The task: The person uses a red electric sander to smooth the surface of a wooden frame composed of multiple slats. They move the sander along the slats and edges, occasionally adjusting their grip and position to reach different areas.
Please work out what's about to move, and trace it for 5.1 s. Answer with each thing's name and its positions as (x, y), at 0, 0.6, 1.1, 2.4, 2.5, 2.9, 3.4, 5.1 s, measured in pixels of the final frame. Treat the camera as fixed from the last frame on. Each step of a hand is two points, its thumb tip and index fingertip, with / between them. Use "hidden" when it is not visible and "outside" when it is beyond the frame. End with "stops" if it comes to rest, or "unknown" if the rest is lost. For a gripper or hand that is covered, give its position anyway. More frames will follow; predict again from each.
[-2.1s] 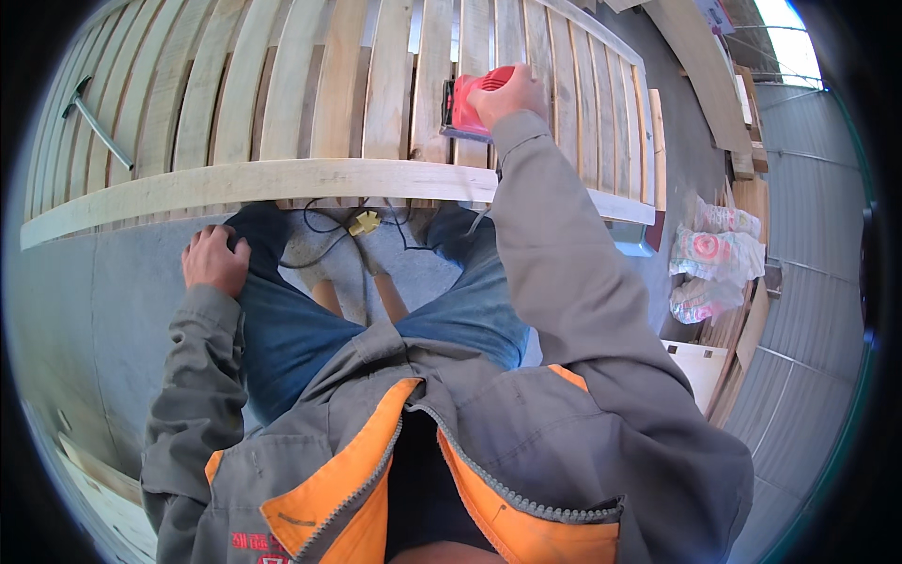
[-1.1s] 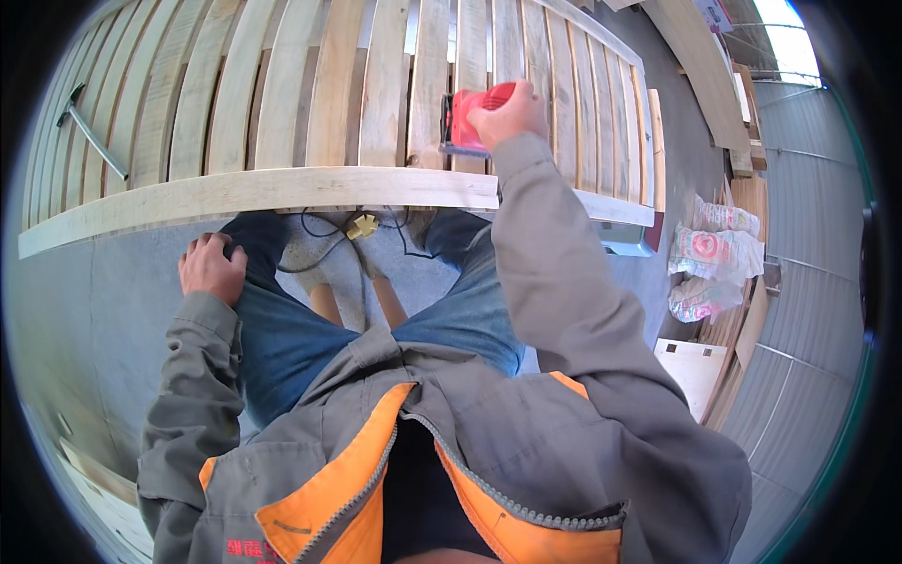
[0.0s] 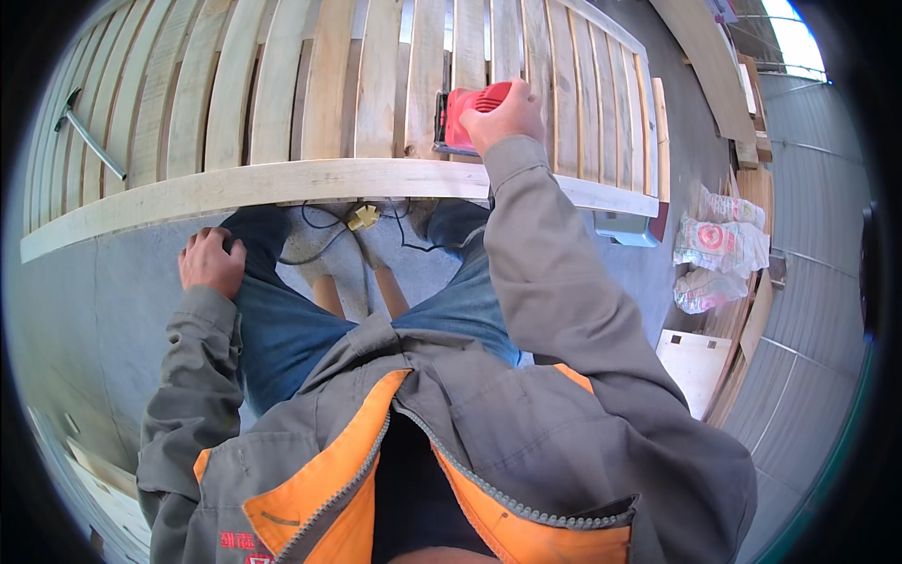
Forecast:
red electric sander: (467, 120) (467, 124) (467, 126) (468, 125) (467, 123) (471, 91) (458, 99) (492, 132)
right hand: (474, 109)/(510, 87) (474, 112)/(512, 88) (472, 116)/(511, 91) (474, 117)/(511, 91) (474, 112)/(509, 88) (476, 76)/(512, 57) (462, 88)/(499, 68) (500, 133)/(534, 103)

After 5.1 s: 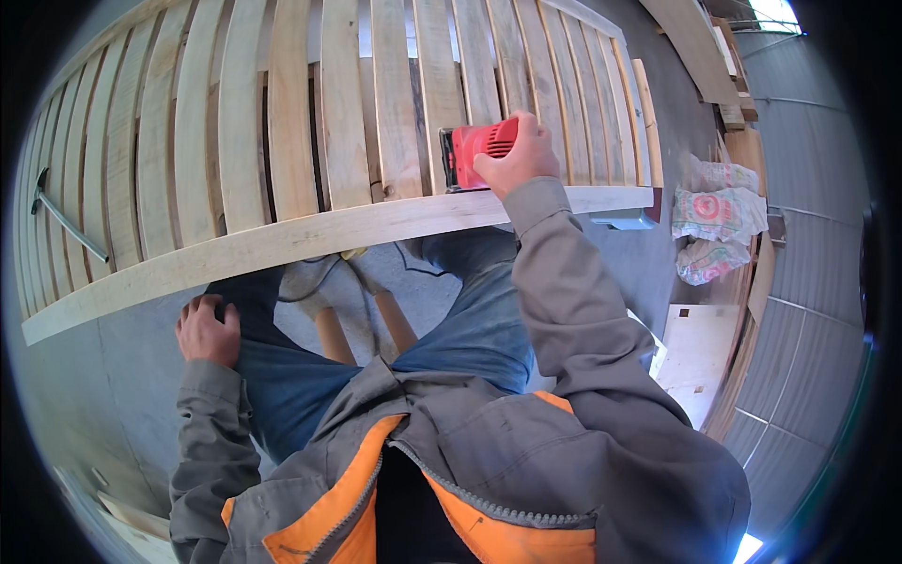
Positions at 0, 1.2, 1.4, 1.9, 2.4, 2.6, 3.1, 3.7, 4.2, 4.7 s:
red electric sander: (475, 155) (519, 157) (516, 158) (465, 157) (470, 141) (457, 108) (448, 39) (446, 14) (457, 83) (449, 133)
right hand: (484, 156)/(516, 117) (526, 158)/(561, 124) (524, 158)/(557, 124) (469, 158)/(502, 118) (475, 141)/(507, 104) (463, 103)/(495, 69) (446, 20)/(486, 4) outside (446, 66)/(473, 57) (455, 125)/(485, 88)

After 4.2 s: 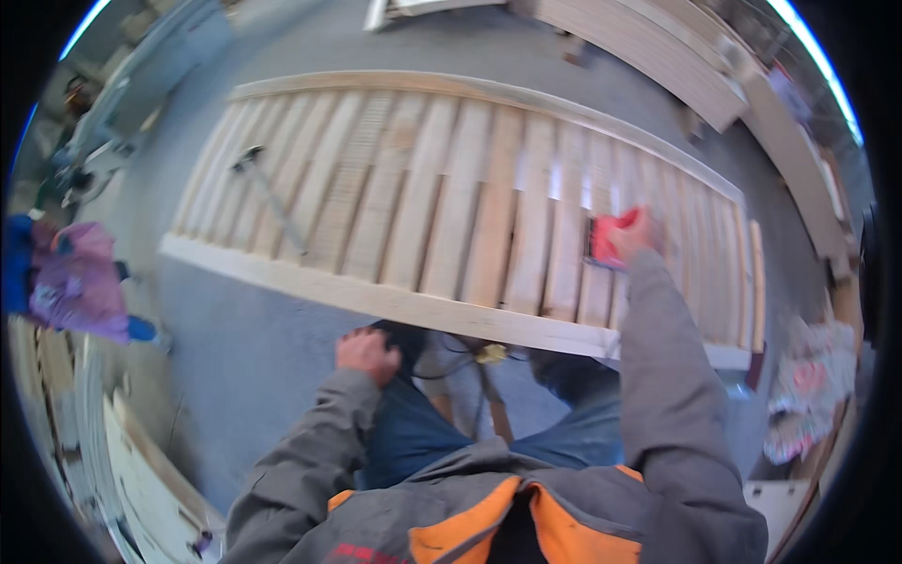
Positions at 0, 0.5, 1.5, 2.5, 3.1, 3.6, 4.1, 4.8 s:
red electric sander: (612, 238) (599, 278) (599, 177) (612, 156) (611, 229) (607, 273) (618, 249) (629, 196)
right hand: (606, 223)/(626, 218) (606, 272)/(631, 246) (596, 159)/(619, 147) (611, 142)/(630, 131) (614, 218)/(638, 200) (608, 268)/(635, 244) (619, 239)/(645, 221) (631, 179)/(644, 167)

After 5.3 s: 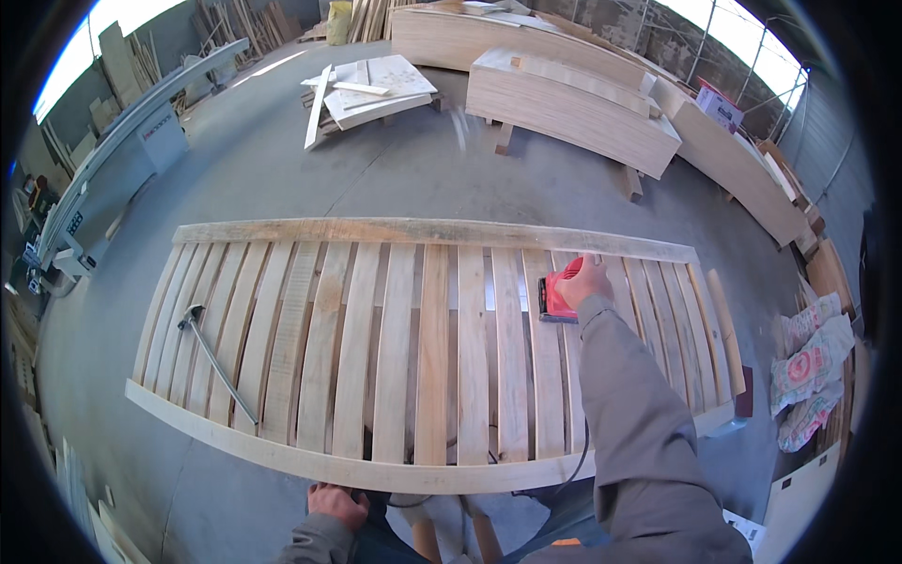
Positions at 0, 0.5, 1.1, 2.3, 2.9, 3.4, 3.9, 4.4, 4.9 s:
red electric sander: (561, 293) (551, 358) (553, 405) (546, 271) (548, 271) (545, 262) (533, 259) (536, 299) (548, 379)
right hand: (563, 281)/(586, 261) (553, 350)/(574, 321) (558, 398)/(585, 364) (543, 255)/(563, 232) (545, 257)/(562, 237) (541, 250)/(559, 228) (527, 247)/(547, 224) (532, 285)/(553, 261) (551, 372)/(573, 338)

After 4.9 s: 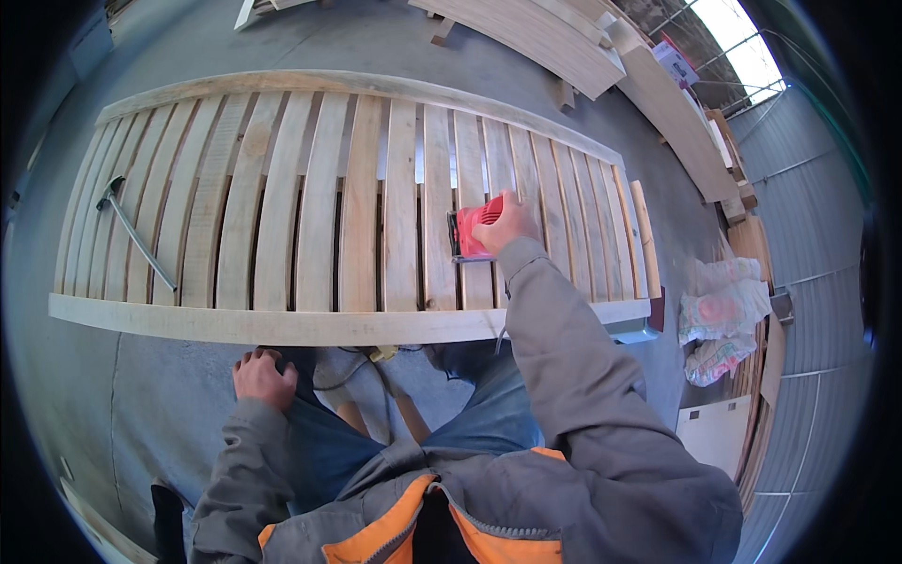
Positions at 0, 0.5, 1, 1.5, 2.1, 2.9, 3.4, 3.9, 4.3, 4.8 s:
red electric sander: (476, 231) (477, 262) (467, 187) (468, 140) (481, 135) (484, 249) (480, 249) (476, 182) (480, 152) (484, 172)
right hand: (481, 222)/(503, 193) (480, 258)/(506, 222) (468, 173)/(494, 151) (469, 126)/(489, 111) (476, 119)/(503, 107) (486, 238)/(512, 211) (484, 238)/(508, 212) (474, 166)/(501, 149) (481, 135)/(503, 121) (485, 158)/(509, 143)

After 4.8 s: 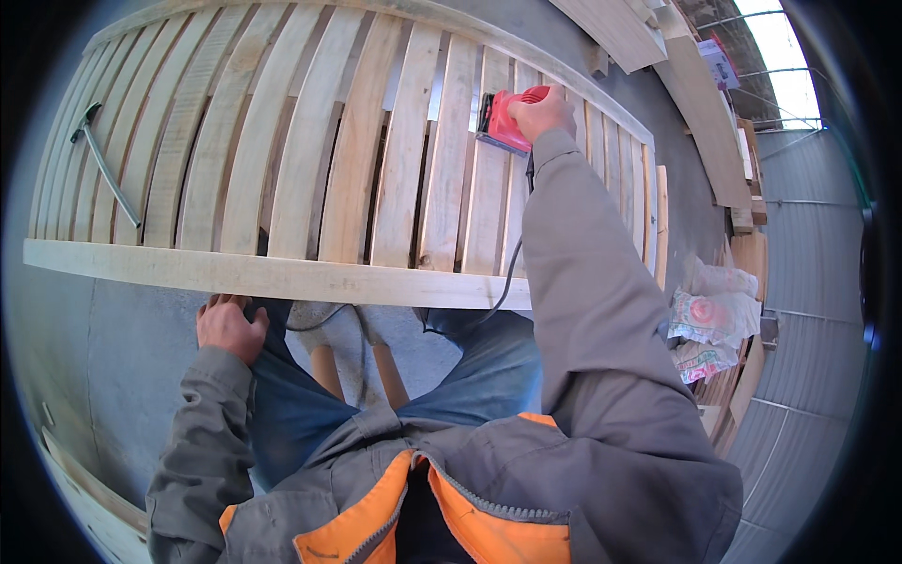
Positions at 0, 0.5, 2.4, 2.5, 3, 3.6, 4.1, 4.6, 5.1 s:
red electric sander: (509, 120) (510, 168) (521, 98) (516, 107) (517, 168) (487, 233) (481, 160) (489, 91) (512, 72)
right hand: (513, 105)/(543, 94) (516, 158)/(548, 142) (524, 83)/(549, 74) (522, 93)/(551, 83) (523, 157)/(557, 140) (494, 231)/(531, 196) (486, 147)/(520, 125) (491, 76)/(523, 62) (513, 55)/(537, 47)

